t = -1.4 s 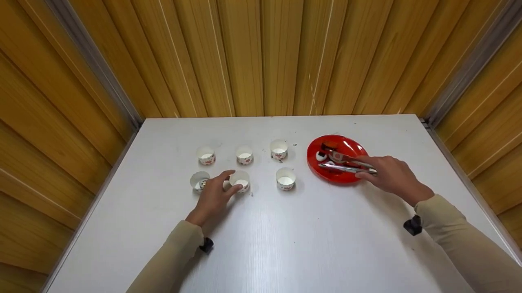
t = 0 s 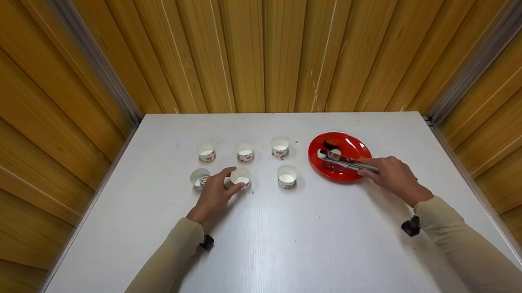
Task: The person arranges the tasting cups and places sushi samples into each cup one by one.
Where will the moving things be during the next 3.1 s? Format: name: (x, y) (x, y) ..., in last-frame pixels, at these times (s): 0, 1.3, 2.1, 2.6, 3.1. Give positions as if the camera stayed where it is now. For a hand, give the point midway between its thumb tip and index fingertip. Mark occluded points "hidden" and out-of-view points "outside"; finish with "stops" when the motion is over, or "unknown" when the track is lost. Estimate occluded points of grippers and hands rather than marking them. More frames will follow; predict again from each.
metal tongs: (349, 162) (349, 160) (345, 151) (336, 147) (325, 147)
sushi roll with orange center: (335, 155) (334, 154) (328, 145) (320, 142) (308, 143)
right hand: (362, 171) (362, 168) (356, 158) (350, 155) (336, 153)

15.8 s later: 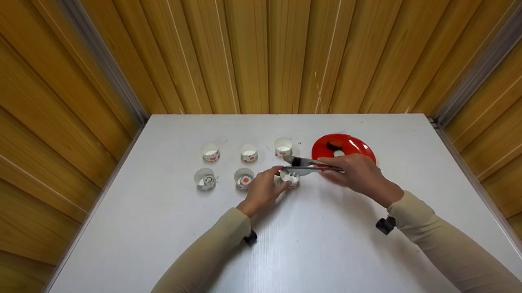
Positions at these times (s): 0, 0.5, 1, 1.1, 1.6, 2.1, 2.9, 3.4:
metal tongs: (312, 166) (310, 167) (309, 168) (309, 167) (310, 167) (314, 164) (331, 156) (343, 153)
black and white sushi roll: (296, 163) (295, 164) (294, 165) (291, 176) stops
left hand: (292, 177) (292, 177) (292, 177) (292, 177) (292, 178) (292, 177) (288, 167) (267, 154)
right hand: (326, 172) (323, 174) (322, 174) (322, 174) (323, 173) (327, 171) (343, 163) (357, 159)

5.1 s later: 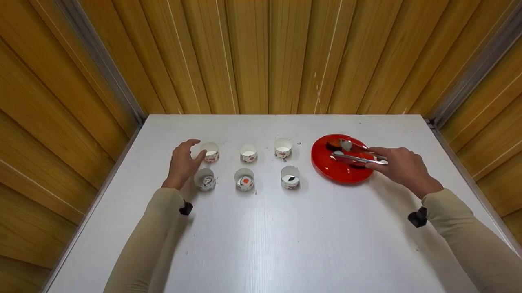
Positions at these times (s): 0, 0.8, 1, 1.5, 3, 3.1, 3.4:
metal tongs: (360, 155) (375, 162) (377, 162) (377, 162) (361, 149) (355, 146) (337, 139)
oblong red-topped sushi: (358, 164) (358, 164) (358, 164) (360, 160) (344, 147) (338, 143) (319, 136)
right hand: (374, 162) (387, 170) (390, 170) (388, 171) (375, 157) (368, 153) (351, 144)

